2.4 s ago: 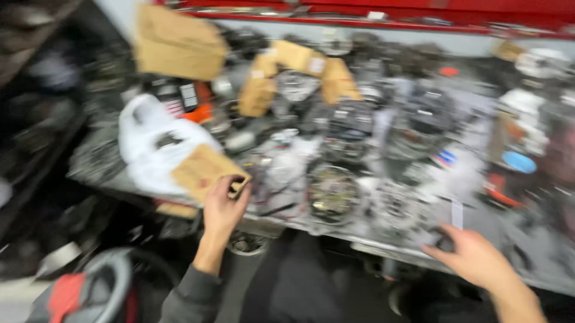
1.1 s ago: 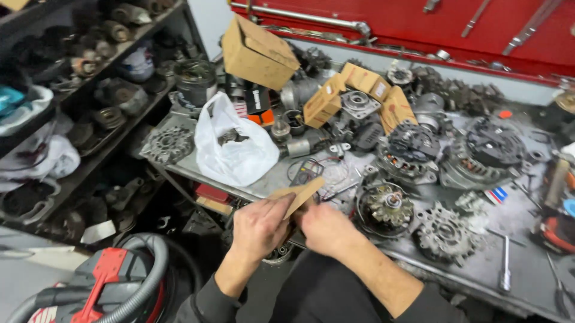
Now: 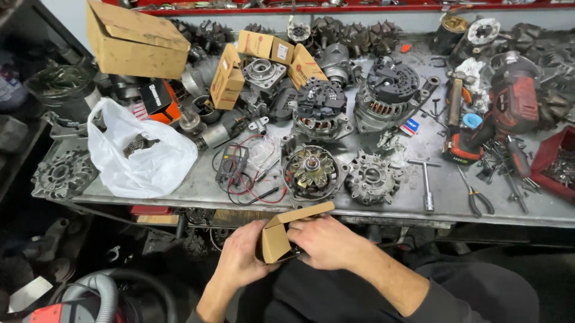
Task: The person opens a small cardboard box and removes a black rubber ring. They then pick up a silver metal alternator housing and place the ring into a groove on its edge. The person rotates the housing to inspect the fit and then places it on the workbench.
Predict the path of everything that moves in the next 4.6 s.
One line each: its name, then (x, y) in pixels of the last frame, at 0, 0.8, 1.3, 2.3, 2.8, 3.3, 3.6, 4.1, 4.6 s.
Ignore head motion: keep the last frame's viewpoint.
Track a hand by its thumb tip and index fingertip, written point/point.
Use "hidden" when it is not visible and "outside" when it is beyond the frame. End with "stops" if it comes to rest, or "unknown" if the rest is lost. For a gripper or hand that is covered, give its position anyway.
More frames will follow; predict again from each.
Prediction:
small brown cardboard box: (286, 233) (287, 244) (289, 238) (288, 230) (285, 239) (260, 213) (180, 150) (170, 158) (170, 158)
metal rectifier plate with bolt: hidden hidden (305, 245) (308, 234) (329, 231) (405, 184) (434, 158) (387, 184) (449, 194)
left hand: (279, 262)/(267, 220) (274, 267)/(274, 227) (274, 263)/(273, 223) (275, 261)/(265, 228) (269, 257)/(254, 228) (259, 244)/(233, 214) (183, 167)/(160, 172) (290, 215)/(284, 183) (329, 212)/(338, 206)
right hand: (304, 259)/(294, 238) (294, 266)/(291, 237) (315, 251)/(299, 234) (318, 246)/(307, 228) (324, 242)/(333, 232) (392, 205)/(411, 185) (426, 174)/(431, 137) (373, 204)/(393, 172) (436, 205)/(456, 192)

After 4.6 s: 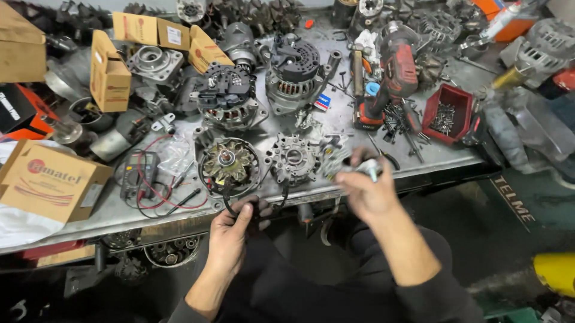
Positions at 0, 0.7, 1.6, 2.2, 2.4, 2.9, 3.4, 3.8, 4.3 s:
black rubber ring: (252, 205) (277, 226) (277, 195) (360, 160) (345, 160) (332, 163) (327, 160) (432, 174) (448, 257)
silver alternator housing: (293, 158) (293, 158) (293, 158) (293, 158) (293, 158) (290, 159) (284, 162) (345, 207) (416, 287)
metal rectifier plate with bolt: (352, 166) (390, 145) (388, 143) stops
left hand: (248, 207)/(257, 199) (270, 221)/(279, 209) (267, 204)/(275, 197) (282, 192)/(267, 191) (279, 177)/(270, 181) (285, 180)/(272, 188) (275, 174)/(276, 185) (301, 210)/(301, 221) (386, 262)/(379, 262)
right hand: (342, 179)/(357, 163) (397, 153)/(396, 135) (339, 189)/(338, 156) (350, 154)/(345, 154) (354, 150)/(353, 152) (355, 146)/(353, 152) (359, 147)/(354, 148) (473, 177)/(460, 169) (478, 280)/(464, 270)

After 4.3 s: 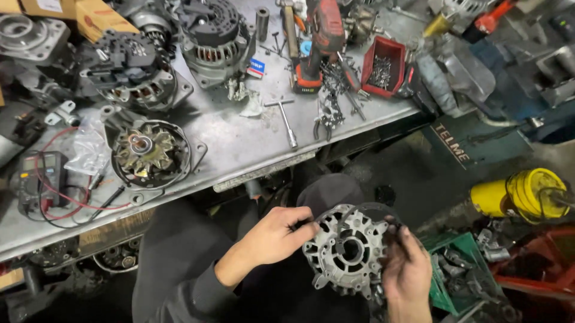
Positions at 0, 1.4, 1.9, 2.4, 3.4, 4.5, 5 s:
black rubber ring: (382, 214) (388, 234) (353, 209) (350, 205) hidden (349, 219) (350, 210)
silver alternator housing: (350, 249) (353, 239) (350, 239) (350, 239) (343, 248) (331, 245) (333, 244)
left hand: (316, 230)/(311, 231) (333, 220)/(333, 211) (327, 231)/(330, 213) (327, 222)/(337, 206) (348, 252)/(348, 222) (331, 209)/(324, 208) (316, 208)/(322, 192)
right hand: (408, 230)/(396, 223) (394, 235)/(408, 219) (371, 216)/(375, 209) (366, 213)/(365, 203) (363, 268)/(374, 247) (368, 247)/(372, 220) (380, 245)/(378, 228)

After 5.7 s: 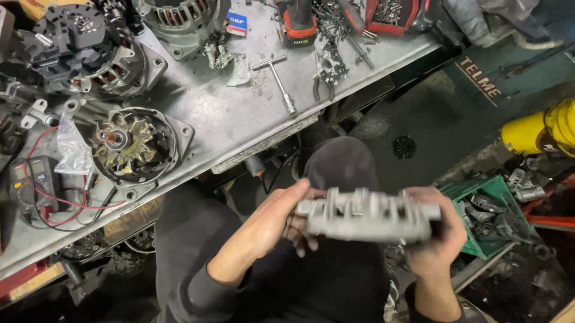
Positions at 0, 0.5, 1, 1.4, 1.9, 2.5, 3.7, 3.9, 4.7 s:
silver alternator housing: (368, 217) (369, 205) (364, 200) (385, 191) (354, 218) (355, 219) (355, 219) (354, 221) (353, 223)
left hand: (304, 182)/(334, 197) (314, 188)/(331, 226) (308, 182)/(327, 227) (318, 213)/(331, 186) (332, 216)/(336, 173) (328, 212)/(322, 186) (325, 201)/(320, 183) (324, 202)/(319, 186) (320, 219)/(309, 207)
right hand: (401, 236)/(414, 201) (438, 206)/(405, 183) (423, 204)/(405, 195) (421, 232)/(434, 198) (400, 224)/(400, 213) (392, 213)/(393, 197) (392, 199)/(380, 188) (390, 200)/(378, 190) (378, 209)/(375, 180)

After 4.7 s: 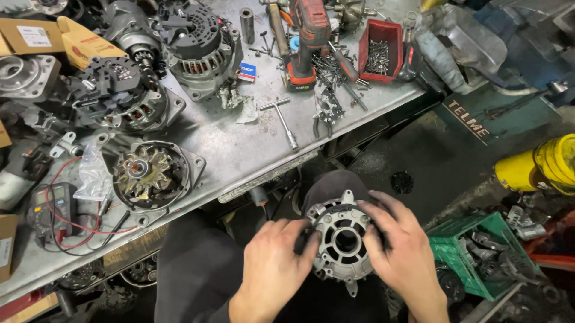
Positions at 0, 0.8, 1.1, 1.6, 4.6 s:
silver alternator housing: (346, 242) (347, 239) (345, 241) (351, 242) (304, 224)
left hand: (315, 238)/(306, 227) (316, 237)/(306, 228) (315, 237)/(309, 229) (319, 237)/(307, 226) (260, 262)/(266, 249)
right hand: (368, 229)/(364, 202) (360, 218)/(364, 204) (364, 217)/(365, 204) (383, 212)/(374, 207) (352, 217)/(351, 205)

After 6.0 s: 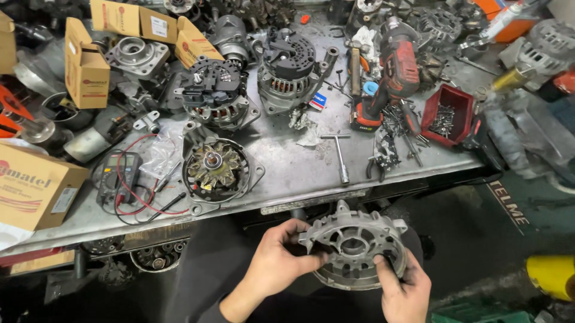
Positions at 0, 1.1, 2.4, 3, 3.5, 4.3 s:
silver alternator housing: (355, 249) (402, 258) (401, 268) (412, 271) (411, 268) (409, 261)
left hand: (324, 257)/(315, 237) (365, 241)/(392, 214) (393, 247)/(385, 233) (402, 246)/(401, 241) (410, 251)/(410, 229) (427, 240)/(424, 224)
right hand: (378, 258)/(382, 243) (428, 295)/(441, 271) (432, 277)/(435, 273) (444, 267)/(467, 250) (429, 240)/(432, 233) (441, 255)/(449, 240)

